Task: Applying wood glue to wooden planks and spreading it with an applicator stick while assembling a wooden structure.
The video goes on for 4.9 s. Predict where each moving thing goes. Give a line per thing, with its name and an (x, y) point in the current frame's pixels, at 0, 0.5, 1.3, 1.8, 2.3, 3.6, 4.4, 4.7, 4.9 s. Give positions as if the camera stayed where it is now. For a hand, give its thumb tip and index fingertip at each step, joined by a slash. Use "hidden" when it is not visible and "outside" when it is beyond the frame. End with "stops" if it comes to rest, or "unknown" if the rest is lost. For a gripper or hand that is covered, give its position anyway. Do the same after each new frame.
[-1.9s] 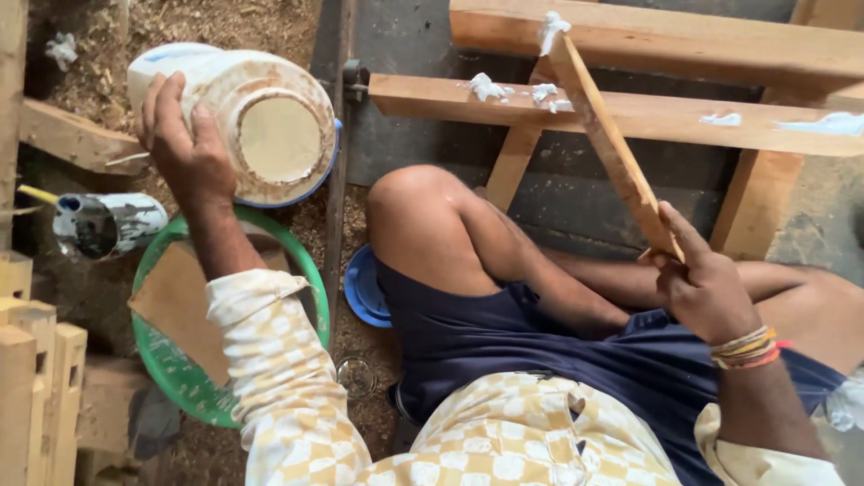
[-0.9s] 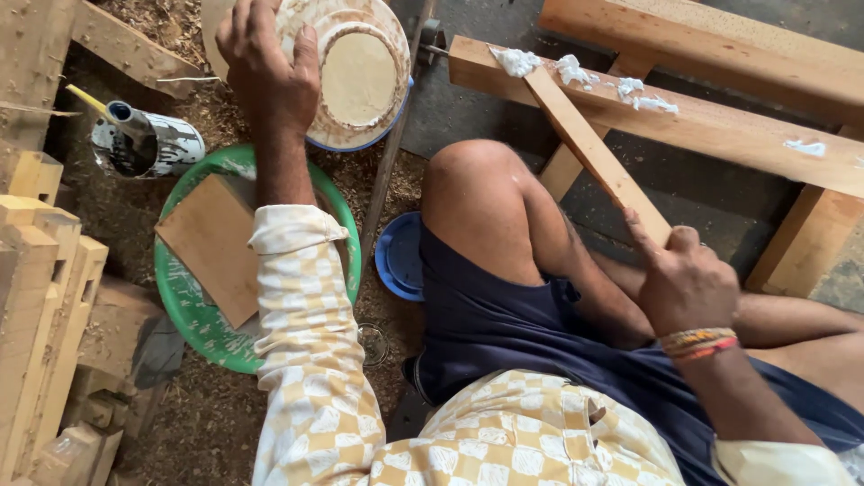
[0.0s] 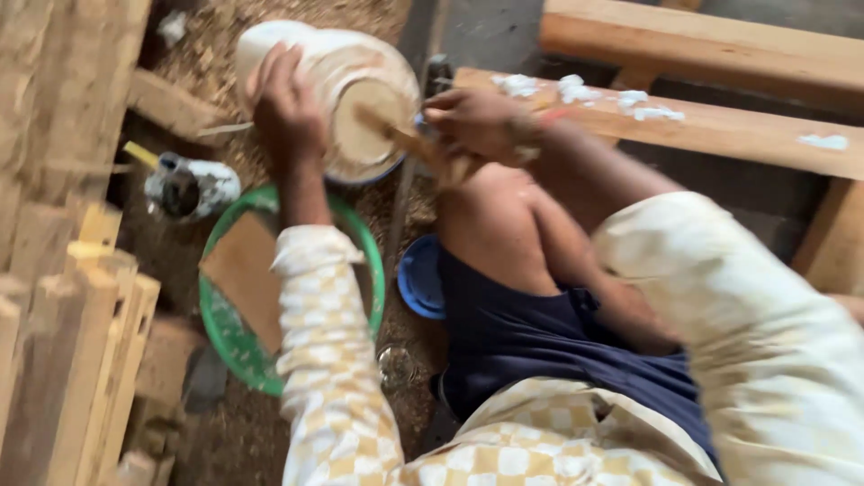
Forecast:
white Fevicol glue jug: (337, 97) (334, 86) (387, 120) stops
wooden applicator stick: (412, 143) (469, 198) stops
glue-coated wooden plank: (675, 124) (675, 124) (675, 124) (675, 124) (675, 124) (708, 133) (721, 133) (736, 133) (739, 135)
left hand: (292, 74)/(296, 49) (295, 107)/(293, 79) (694, 67)/(701, 39) (776, 202)/(779, 188) (704, 70)/(712, 56) (474, 47)/(472, 61) (502, 39)/(498, 59) (513, 38)/(506, 57) (517, 38)/(509, 58)
right hand: (432, 116)/(421, 125) (714, 226)/(703, 216) outside outside outside (737, 174)/(836, 107) (714, 166)/(801, 104) (698, 171)/(818, 103) (686, 168)/(772, 98)

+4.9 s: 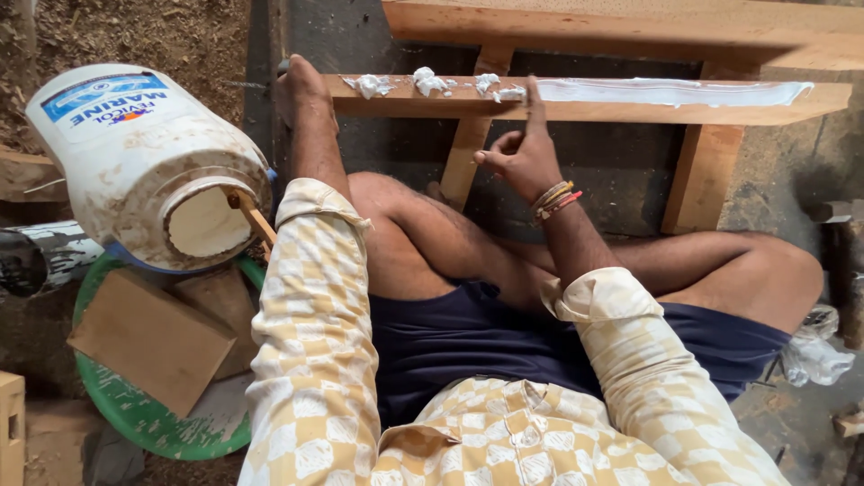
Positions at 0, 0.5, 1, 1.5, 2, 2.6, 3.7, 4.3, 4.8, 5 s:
glue-coated wooden plank: (581, 99) (581, 100) (589, 97) (587, 96) (584, 93) (620, 86) (613, 89) (608, 91) stops
left hand: (295, 58)/(306, 76) (297, 56)/(308, 77) (298, 57)/(309, 75) (295, 60)/(313, 77) (295, 54)/(311, 72) (361, 33)/(367, 50) (385, 79)/(396, 68) (391, 81)/(401, 65) (387, 80)/(395, 63) (384, 89)/(392, 73)
right hand: (479, 158)/(536, 78) (451, 167)/(484, 82) (454, 166)/(510, 74) (397, 169)/(409, 82) (440, 150)/(465, 76) (487, 124)/(534, 60) (467, 139)/(503, 62) (420, 152)/(437, 73) (448, 155)/(462, 71) (450, 141)/(487, 69)

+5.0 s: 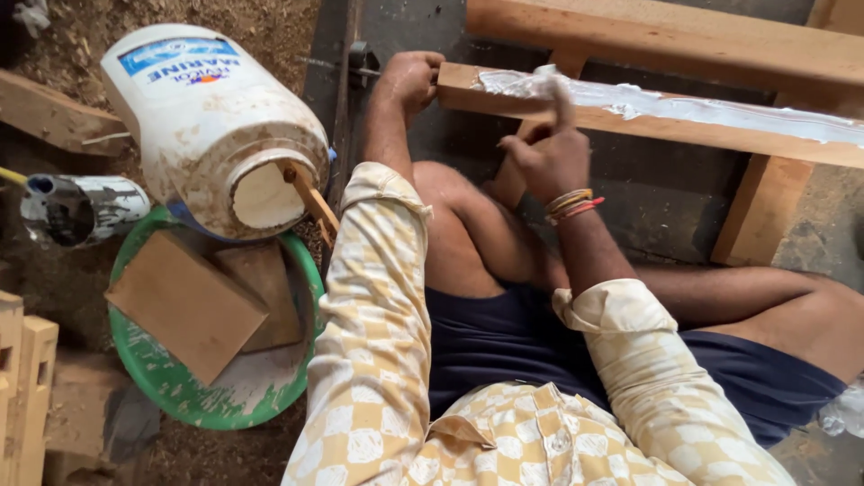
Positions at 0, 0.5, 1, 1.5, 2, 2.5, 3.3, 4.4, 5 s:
glue-coated wooden plank: (659, 113) (658, 113) (662, 106) (669, 113) (675, 128) (674, 137) (672, 137) (689, 148) (671, 140)
left hand: (441, 84)/(452, 69) (444, 69)/(461, 60) (417, 55)/(448, 62) (408, 49)/(449, 64) (366, 45)/(401, 66) (361, 46)/(393, 71) (373, 49)/(403, 72) (456, 14)/outside (385, 117)/(412, 85)
right hand: (506, 147)/(557, 78) (472, 153)/(501, 66) (460, 149)/(474, 61) (473, 144)/(480, 72) (792, 187)/(849, 139) (718, 188)/(809, 138) (720, 205)/(806, 141) (748, 106)/(820, 42) (803, 215)/outside

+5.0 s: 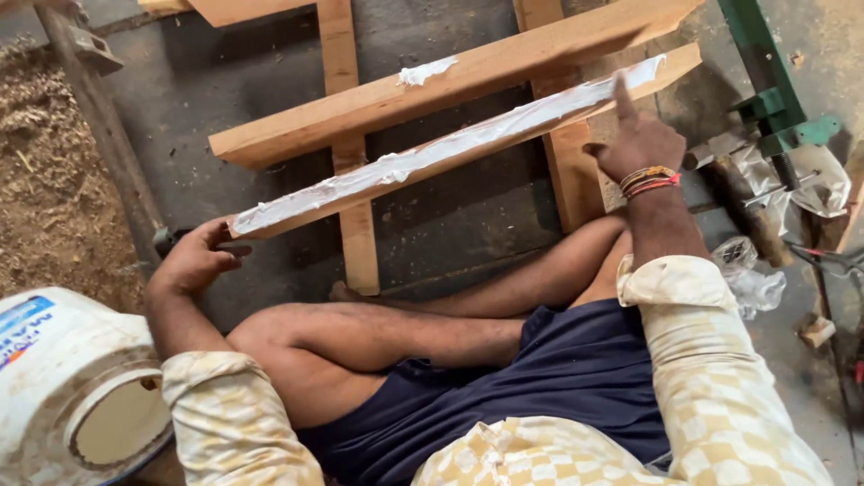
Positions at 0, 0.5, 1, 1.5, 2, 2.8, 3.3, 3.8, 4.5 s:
left hand: (232, 257)/(243, 218) (254, 244)/(255, 227) (251, 243)/(252, 227) (248, 240)/(249, 222) (249, 246)/(251, 226) (252, 246)/(255, 224) (255, 248)/(258, 227) (252, 242)/(254, 223) (252, 238)/(254, 221)
right hand: (581, 149)/(623, 66) (651, 134)/(686, 52) (683, 98)/(691, 41) (641, 123)/(630, 61) (704, 109)/(711, 49) (530, 182)/(534, 108) (603, 139)/(661, 58) (557, 160)/(580, 76) (589, 126)/(613, 87)

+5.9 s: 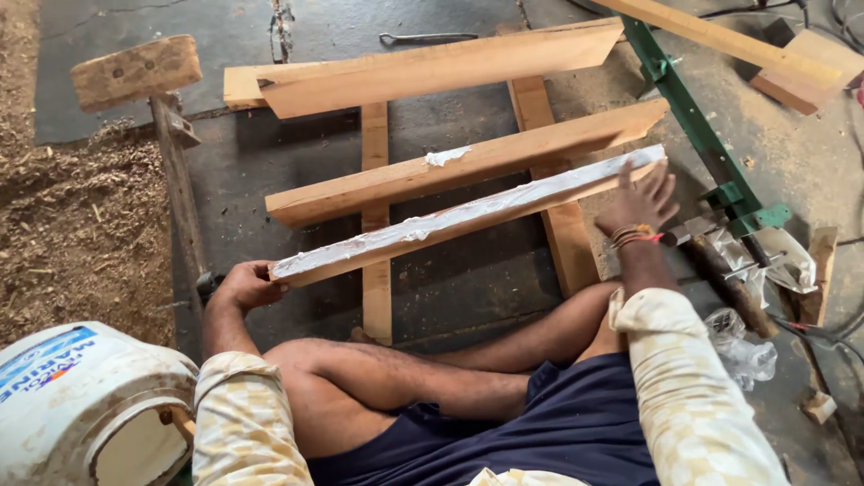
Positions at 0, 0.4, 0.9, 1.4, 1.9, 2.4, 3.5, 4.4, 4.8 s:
glue-coated wooden plank: (470, 216) (468, 220) (480, 215) (480, 211) stops
right hand: (606, 219)/(632, 155) (518, 260)/(520, 192) (513, 249)/(512, 185) (516, 251)/(515, 183) (502, 214)/(489, 169) (469, 267)/(465, 201) (421, 254)/(419, 237) (477, 240)/(454, 198) (546, 210)/(527, 163)

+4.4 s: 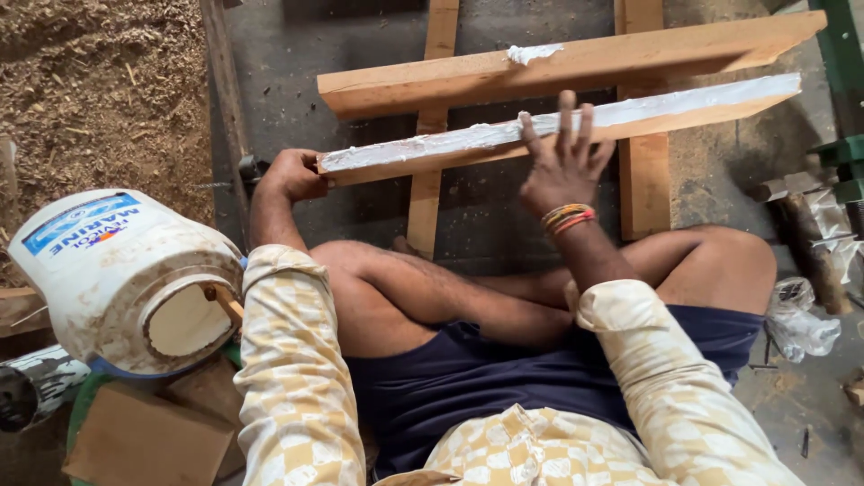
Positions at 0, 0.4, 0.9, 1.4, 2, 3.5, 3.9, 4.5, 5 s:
glue-coated wooden plank: (556, 131) (556, 128) (557, 128) (553, 128) (556, 122) (551, 130) (558, 128) (550, 124) (523, 126)
right hand: (544, 166)/(527, 111) (633, 143)/(627, 80) (499, 187)/(478, 121) (621, 152)/(654, 81) (470, 188)/(459, 123) (516, 180)/(513, 111) (406, 207)/(366, 151) (513, 166)/(520, 103) (399, 198)/(383, 131)

